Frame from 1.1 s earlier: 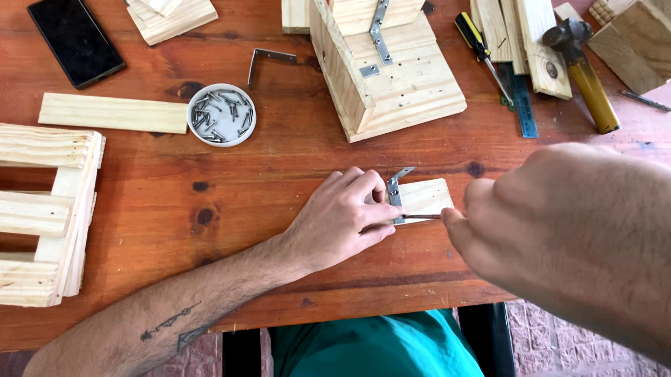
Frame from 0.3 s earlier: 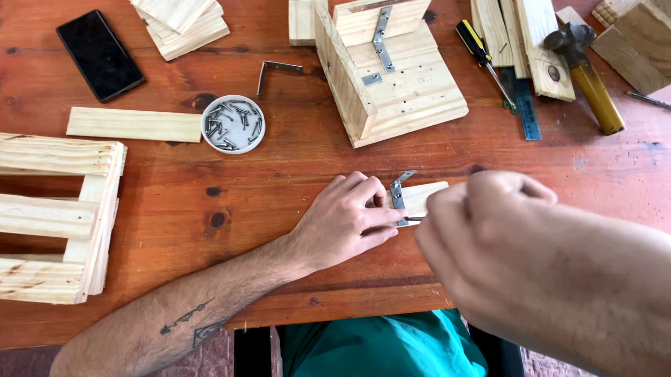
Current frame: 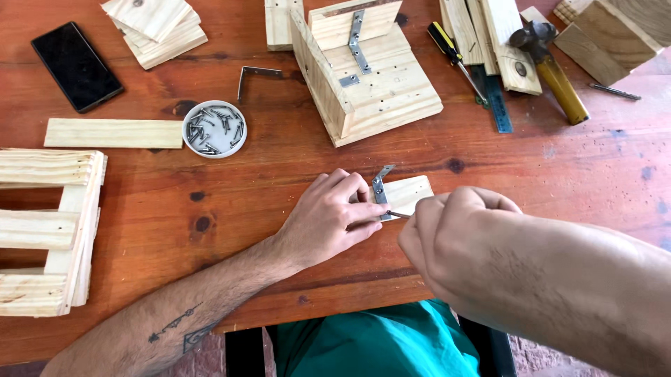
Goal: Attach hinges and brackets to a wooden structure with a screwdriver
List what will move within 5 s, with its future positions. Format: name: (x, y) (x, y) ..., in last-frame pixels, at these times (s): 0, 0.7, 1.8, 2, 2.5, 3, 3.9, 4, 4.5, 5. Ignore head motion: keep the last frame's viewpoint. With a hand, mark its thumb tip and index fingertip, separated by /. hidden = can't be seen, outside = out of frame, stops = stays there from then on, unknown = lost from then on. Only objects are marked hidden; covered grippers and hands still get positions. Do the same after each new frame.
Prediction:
screwdriver with black and green handle: (404, 216) (413, 211) (407, 208) (401, 209) (411, 208) (418, 205) (547, 91) (525, 73) (454, 70) (470, 71)
left hand: (380, 224)/(387, 207) (379, 223)/(388, 209) (379, 224)/(391, 205) (378, 224)/(389, 207) (379, 223)/(387, 207) (382, 224)/(392, 204) (380, 228)/(391, 216) (380, 227)/(388, 214) (381, 199)/(370, 171) (377, 238)/(369, 169)
right hand: (450, 259)/(469, 219) (513, 212)/(490, 233) (494, 194)/(501, 222) (485, 198)/(493, 226) (489, 218)/(504, 219) (485, 202)/(496, 208) (549, 107)/(551, 91) (530, 81)/(530, 76) (462, 99)/(460, 74) (436, 114)/(432, 112)

